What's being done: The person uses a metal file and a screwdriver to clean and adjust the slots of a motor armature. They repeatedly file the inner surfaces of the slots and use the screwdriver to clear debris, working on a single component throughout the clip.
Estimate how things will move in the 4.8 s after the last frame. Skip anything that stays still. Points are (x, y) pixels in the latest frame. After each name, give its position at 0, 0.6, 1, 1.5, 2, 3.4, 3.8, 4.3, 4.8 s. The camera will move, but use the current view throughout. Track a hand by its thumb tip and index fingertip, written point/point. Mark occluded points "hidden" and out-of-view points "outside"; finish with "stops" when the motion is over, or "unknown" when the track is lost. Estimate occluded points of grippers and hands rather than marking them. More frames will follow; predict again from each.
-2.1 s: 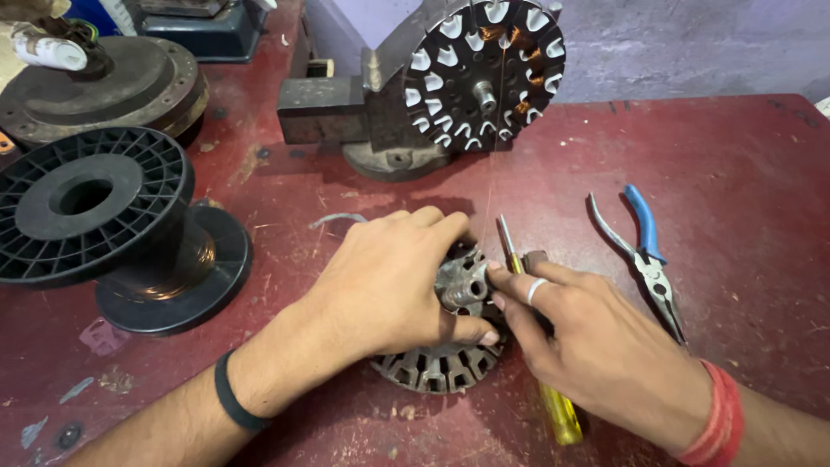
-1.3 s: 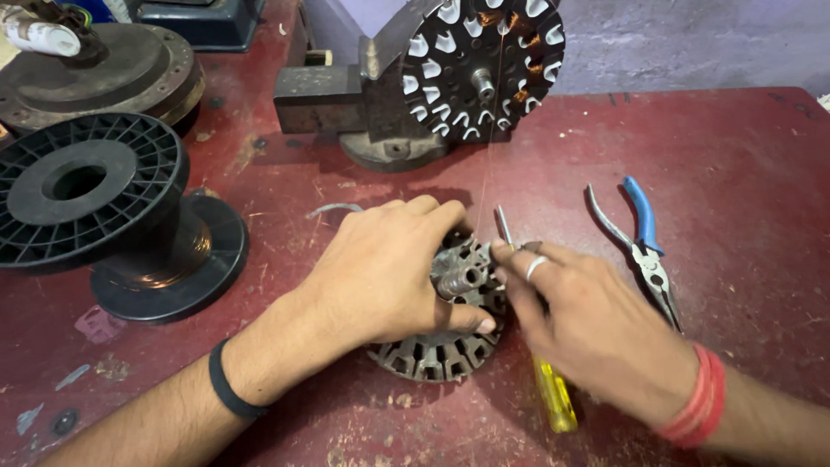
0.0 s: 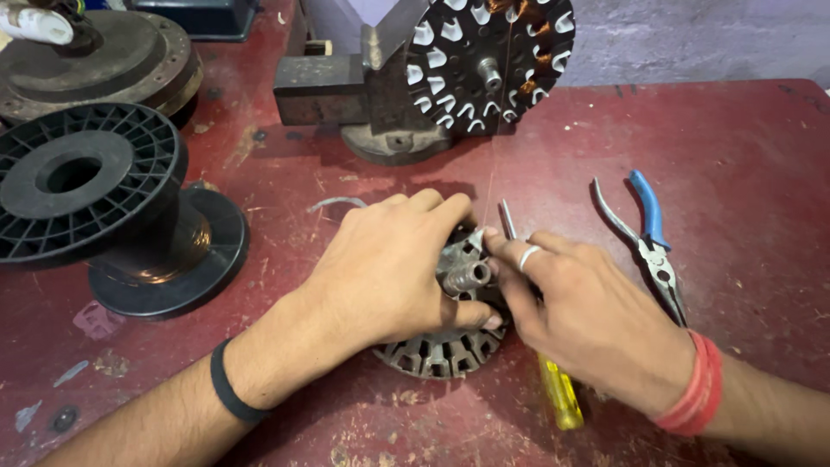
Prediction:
silver hacksaw blade: (482, 241) (547, 257) (548, 269) (553, 268) (550, 263) (544, 184) (570, 205) stops
left hand: (486, 323)/(458, 218) (480, 343)/(478, 234) (474, 349)/(478, 231) (469, 356)/(487, 243) (479, 346)/(475, 234) (494, 335)/(472, 228) (491, 340)/(469, 223) (494, 339)/(468, 228) (494, 339)/(466, 229)
right hand: (503, 280)/(487, 243) (523, 274)/(497, 236) (527, 273)/(498, 253) (519, 275)/(503, 256) (524, 274)/(510, 247) (500, 241)/(509, 221) (499, 249)/(501, 261) (497, 247)/(508, 273) (501, 245)/(506, 271)

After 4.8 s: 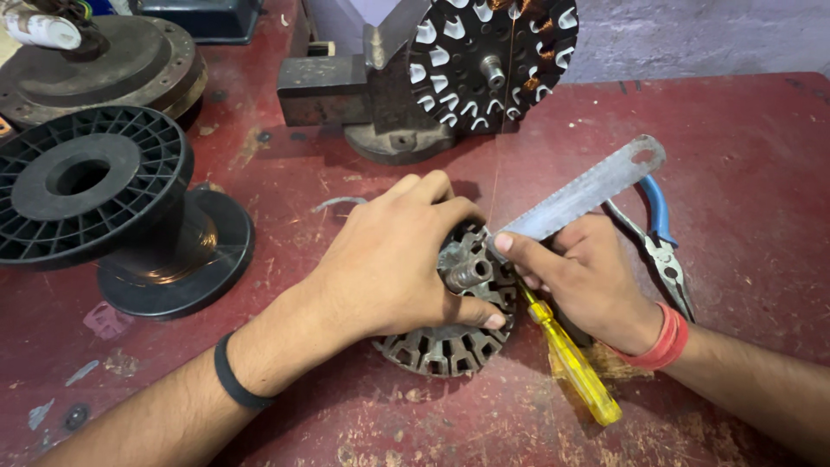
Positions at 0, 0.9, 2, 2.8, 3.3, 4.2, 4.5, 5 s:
silver hacksaw blade: (577, 196) (578, 194) (576, 199) (573, 219) (585, 207) (575, 196) stops
right hand: (505, 239)/(510, 264) (509, 241)/(509, 263) (498, 249)/(505, 274) (486, 271)/(481, 268) (506, 254)/(502, 261) (506, 239)/(495, 248) (505, 235)/(497, 251) (505, 237)/(493, 244)

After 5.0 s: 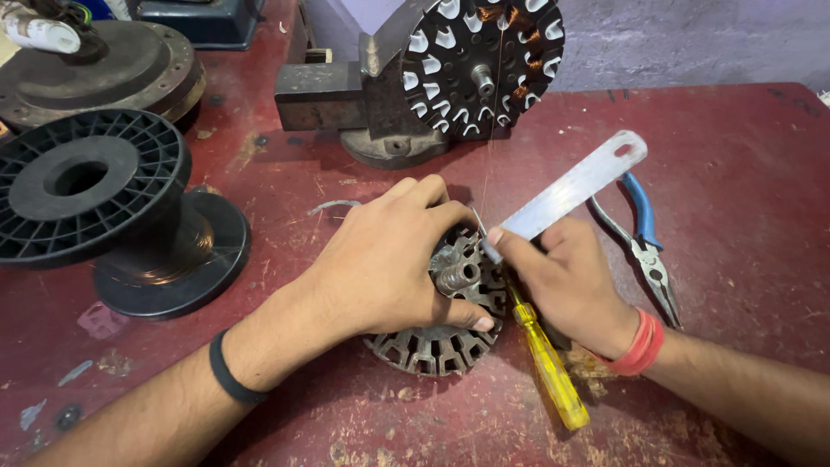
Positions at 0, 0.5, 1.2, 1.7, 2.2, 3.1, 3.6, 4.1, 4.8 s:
silver hacksaw blade: (565, 193) (602, 181) (654, 165) (603, 235) (611, 245) stops
rusty flat metal file: (555, 335) (555, 335) (555, 335) (555, 335) (592, 333) (483, 283) (498, 259) (514, 252) (504, 230)
yellow-handled screwdriver: (528, 322) (533, 327) (533, 327) (533, 327) (533, 327) (530, 331) (526, 349) (526, 341) (526, 341)
left hand: (483, 332)/(461, 226) (484, 337)/(467, 224) (472, 338)/(476, 226) (479, 345)/(478, 228) (479, 342)/(478, 227) (479, 341)/(473, 216) (479, 342)/(460, 225) stops
right hand: (498, 238)/(487, 245) (520, 218)/(519, 246) (569, 194)/(576, 190) (601, 255)/(627, 224) (595, 343)/(554, 304) (494, 313)/(487, 255) (489, 292)/(473, 255) (501, 266)/(493, 256) (482, 300)/(485, 263)

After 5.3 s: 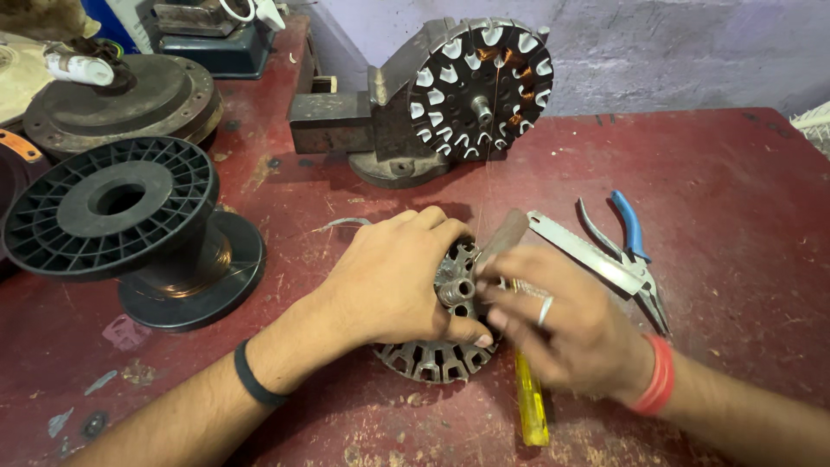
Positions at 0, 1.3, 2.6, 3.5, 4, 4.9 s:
silver hacksaw blade: (585, 252) (585, 252) (585, 252) (585, 252) (585, 252) (567, 236)
rusty flat metal file: (497, 249) (502, 239) (503, 245) (510, 252) (523, 250) (531, 265)
right hand: (497, 314)/(485, 289) (493, 298)/(488, 285) (511, 285)/(486, 276) (518, 310)/(499, 312) (502, 301)/(491, 290) (577, 263)/(578, 231)

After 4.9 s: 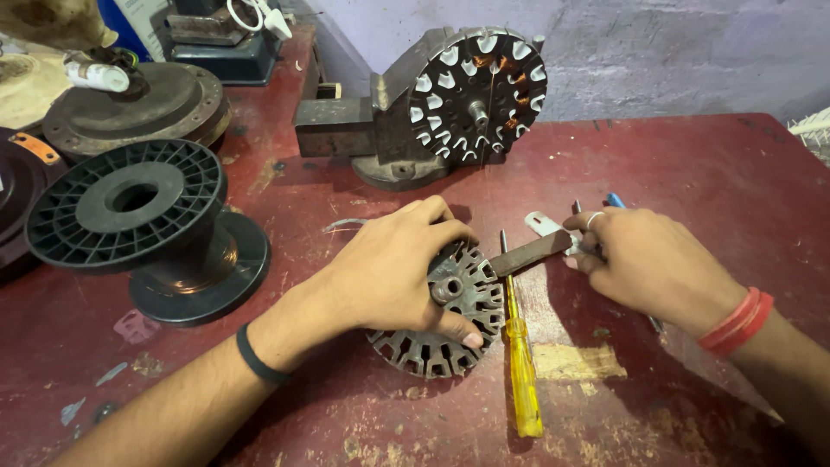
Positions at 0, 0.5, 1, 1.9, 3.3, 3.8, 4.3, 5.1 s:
silver hacksaw blade: (560, 235) (534, 271) (499, 322) (469, 299) (486, 298) (483, 292) (486, 287) (492, 295)
left hand: (472, 348)/(470, 242) (468, 351)/(455, 240) (472, 350)/(452, 238) (465, 345)/(466, 243) stops
right hand: (573, 263)/(574, 232) (563, 230)/(573, 229) (516, 309)/(500, 290) (496, 337)/(471, 292) (493, 345)/(472, 308) (490, 338)/(470, 296) (490, 335)/(471, 295) (497, 334)/(468, 286)

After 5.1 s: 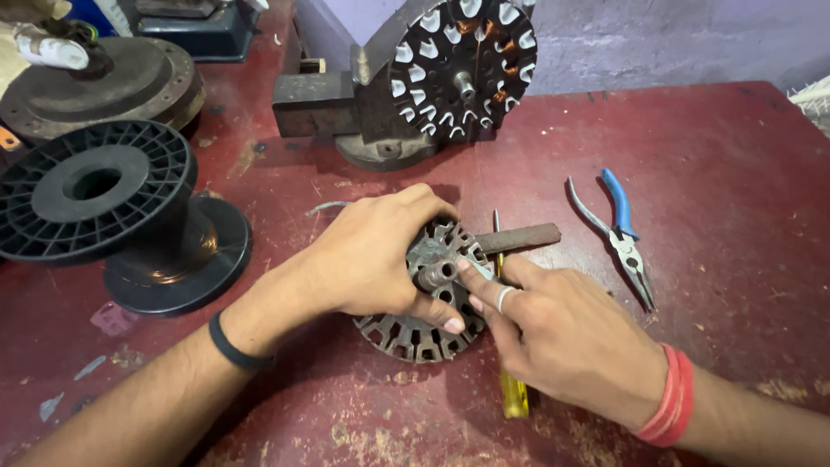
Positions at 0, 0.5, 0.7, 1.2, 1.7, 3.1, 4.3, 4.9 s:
silver hacksaw blade: (480, 269) (475, 259) (470, 252) (480, 257) (473, 243) (476, 247) (489, 264) (460, 285)
right hand: (485, 309)/(455, 260) (478, 301)/(453, 260) (480, 300)/(455, 261) (476, 291)/(452, 248) (477, 286)/(452, 242) (486, 292)/(466, 256) (484, 285)/(480, 234) (480, 322)/(452, 274)

